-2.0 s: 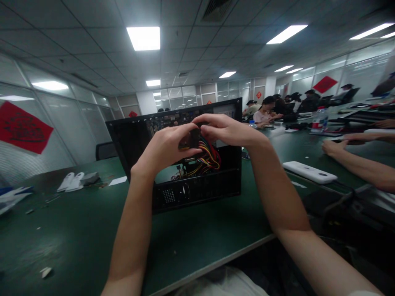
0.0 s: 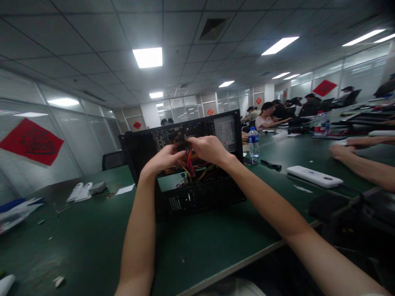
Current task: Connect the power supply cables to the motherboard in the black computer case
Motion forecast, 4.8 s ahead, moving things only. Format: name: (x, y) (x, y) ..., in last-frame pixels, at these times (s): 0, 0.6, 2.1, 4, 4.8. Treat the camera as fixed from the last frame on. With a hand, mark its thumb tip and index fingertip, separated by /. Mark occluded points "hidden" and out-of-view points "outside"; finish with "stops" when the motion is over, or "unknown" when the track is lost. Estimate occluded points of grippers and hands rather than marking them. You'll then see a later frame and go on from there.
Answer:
multicolored power supply cable bundle: (189, 164) (192, 159) (189, 163) (182, 164) (194, 172)
left hand: (189, 153)/(189, 145) (181, 152)/(182, 144) (183, 155)/(188, 147) unknown
right hand: (193, 144)/(187, 141) (196, 139)/(190, 133) (192, 146)/(184, 144) (185, 149)/(185, 149) (198, 164)/(196, 163)

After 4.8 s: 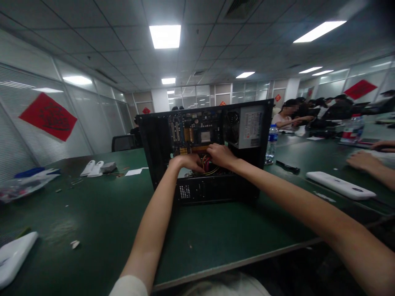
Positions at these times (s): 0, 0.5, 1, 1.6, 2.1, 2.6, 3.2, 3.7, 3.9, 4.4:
left hand: (204, 173)/(202, 173) (205, 171)/(200, 173) (203, 164)/(198, 170) stops

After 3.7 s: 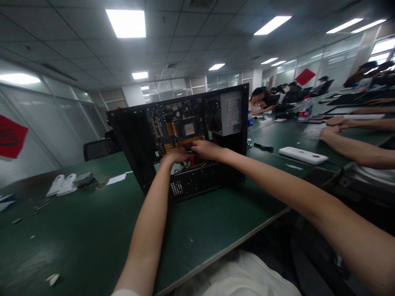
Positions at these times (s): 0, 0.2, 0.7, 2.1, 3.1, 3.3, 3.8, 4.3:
multicolored power supply cable bundle: (192, 160) (192, 160) (192, 160) (192, 159) (195, 159) (195, 158) (195, 160) (205, 156)
left hand: (191, 157)/(186, 163) (190, 157)/(187, 163) (191, 158)/(187, 163) (189, 158)/(187, 163) (190, 153)/(187, 155) (190, 153)/(186, 154) (189, 153)/(186, 155) (192, 157)/(191, 162)
right hand: (195, 152)/(193, 152) (194, 153)/(192, 151) (194, 155)/(192, 151) (194, 153)/(191, 151) (199, 150)/(198, 152) (199, 150)/(198, 152) (196, 154)/(197, 156) (266, 125)/(262, 127)

